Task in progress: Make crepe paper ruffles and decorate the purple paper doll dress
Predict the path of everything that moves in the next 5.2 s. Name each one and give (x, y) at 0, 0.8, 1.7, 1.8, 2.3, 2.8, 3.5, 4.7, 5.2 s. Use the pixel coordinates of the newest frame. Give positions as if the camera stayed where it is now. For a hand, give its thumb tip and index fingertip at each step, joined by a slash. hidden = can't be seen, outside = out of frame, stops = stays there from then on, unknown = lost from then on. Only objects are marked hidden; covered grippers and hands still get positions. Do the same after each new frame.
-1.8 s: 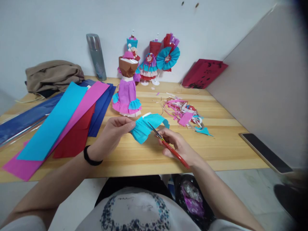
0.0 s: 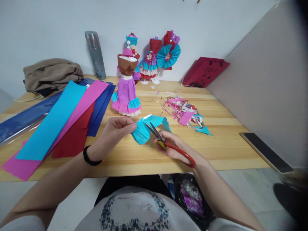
scissors with red and yellow handles: (164, 142) (165, 142) (165, 143) (164, 143) (166, 142) (167, 145) (172, 147) (165, 143) (166, 140)
turquoise crepe paper ruffle: (142, 132) (143, 137) (140, 139) (141, 139) (142, 138) (143, 138) (141, 128) (147, 136) (151, 139)
flat turquoise crepe paper offcut: (160, 122) (162, 125) (165, 130) (166, 131) (169, 130) (176, 135) (169, 133) (177, 135) (177, 135)
left hand: (139, 125)/(138, 131) (143, 133)/(140, 141) (142, 130)/(135, 137) (143, 131)/(134, 138) (144, 129)/(135, 137) (145, 129)/(139, 137) (141, 122)/(139, 128) (147, 126)/(143, 133) (149, 130)/(144, 136)
right hand: (162, 151)/(157, 144) (174, 152)/(157, 147) (175, 151)/(154, 146) (173, 153)/(154, 146) (179, 148)/(157, 146) (179, 150)/(156, 150) (187, 151)/(162, 155) (175, 133)/(150, 148) (172, 134)/(154, 146)

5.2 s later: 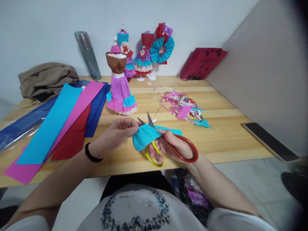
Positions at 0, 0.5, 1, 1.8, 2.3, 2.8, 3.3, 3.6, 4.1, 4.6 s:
scissors with red and yellow handles: (159, 136) (157, 136) (157, 136) (172, 122) (158, 127) (154, 134) stops
turquoise crepe paper ruffle: (145, 137) (144, 136) (143, 135) (141, 138) (134, 136) (131, 131) (128, 131) (124, 126) (113, 116) (110, 110)
left hand: (141, 127)/(138, 134) (141, 127)/(138, 133) (140, 125)/(136, 132) (143, 130)/(137, 136) (134, 129)/(130, 133) (129, 124)/(123, 130) (124, 124)/(120, 129) (121, 121)/(123, 124) (109, 110)/(110, 110) (105, 104)/(105, 108)
right hand: (165, 130)/(149, 143) (164, 136)/(149, 146) (162, 135)/(151, 144) (172, 117)/(159, 127) (159, 129)/(160, 127) (130, 108)/(134, 111) (120, 126)/(128, 124) (123, 120)/(128, 122) (115, 113)/(119, 113) (117, 107)/(116, 105)

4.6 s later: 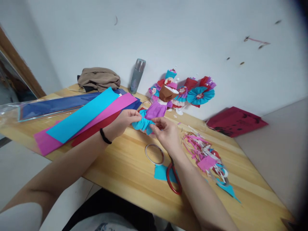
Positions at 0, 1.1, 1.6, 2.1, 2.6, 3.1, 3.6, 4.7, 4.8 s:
turquoise crepe paper ruffle: (143, 124) (148, 131) (137, 150) (145, 146) (144, 146) (158, 137) (164, 139) (151, 154) (151, 154)
left hand: (144, 118)/(140, 120) (147, 121)/(145, 121) (141, 116)/(140, 121) (152, 129)/(149, 133) (151, 139)/(152, 139) (163, 128)/(160, 130) (169, 114)/(163, 128) (162, 150)/(151, 148) (162, 151)/(150, 147)
right hand: (151, 125)/(149, 122) (153, 132)/(155, 135) (145, 147)/(145, 150) (150, 144)/(151, 146) (154, 138)/(155, 141) (162, 129)/(165, 133) (163, 134)/(165, 139) (158, 144)/(163, 146) (156, 144)/(162, 144)

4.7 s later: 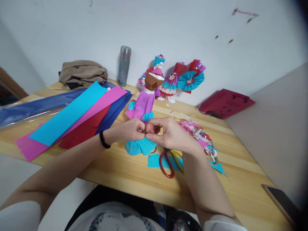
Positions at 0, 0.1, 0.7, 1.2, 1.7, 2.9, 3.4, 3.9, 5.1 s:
turquoise crepe paper ruffle: (140, 146) (140, 146) (130, 121) (130, 122) (133, 137) (143, 123) (158, 121) (148, 121) (140, 119)
left hand: (150, 141)/(141, 140) (151, 141)/(138, 139) (138, 114)/(131, 118) (133, 118)/(130, 118) (141, 129)/(132, 127) unknown
right hand: (146, 135)/(151, 137) (144, 136)/(150, 135) (150, 113)/(145, 110) (147, 115)/(144, 114) (133, 132)/(132, 130) (148, 119)/(154, 120) (155, 113)/(156, 105) (150, 114)/(154, 112) (139, 118)/(141, 112)

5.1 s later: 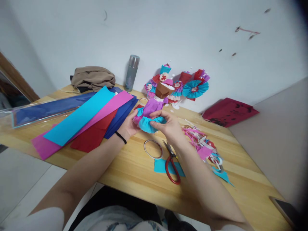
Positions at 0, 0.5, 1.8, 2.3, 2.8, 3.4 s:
turquoise crepe paper ruffle: (150, 124) (150, 132) (152, 137) (153, 128) (147, 121) (145, 120)
right hand: (149, 123)/(150, 117) (152, 126)/(144, 119) (147, 129)/(142, 117) (153, 122)/(154, 117) (152, 116)/(152, 115) (152, 119)/(145, 118)

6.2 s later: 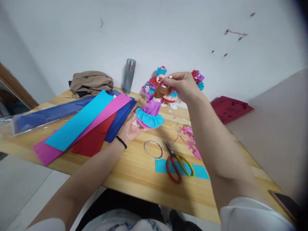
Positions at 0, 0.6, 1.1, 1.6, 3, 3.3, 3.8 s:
turquoise crepe paper ruffle: (150, 119) (150, 119) (150, 120) (150, 120) (143, 117) stops
left hand: (137, 113)/(142, 110) (139, 115)/(142, 111) (141, 116)/(145, 113) (137, 112)/(145, 113) (145, 126)/(143, 119) (141, 117)/(143, 116) (140, 117)/(143, 117)
right hand: (160, 79)/(164, 83) (162, 80)/(165, 85) (165, 76)/(165, 83) (163, 78)/(163, 84) (149, 115)/(149, 118) (149, 115)/(149, 118) (149, 118)/(149, 118)

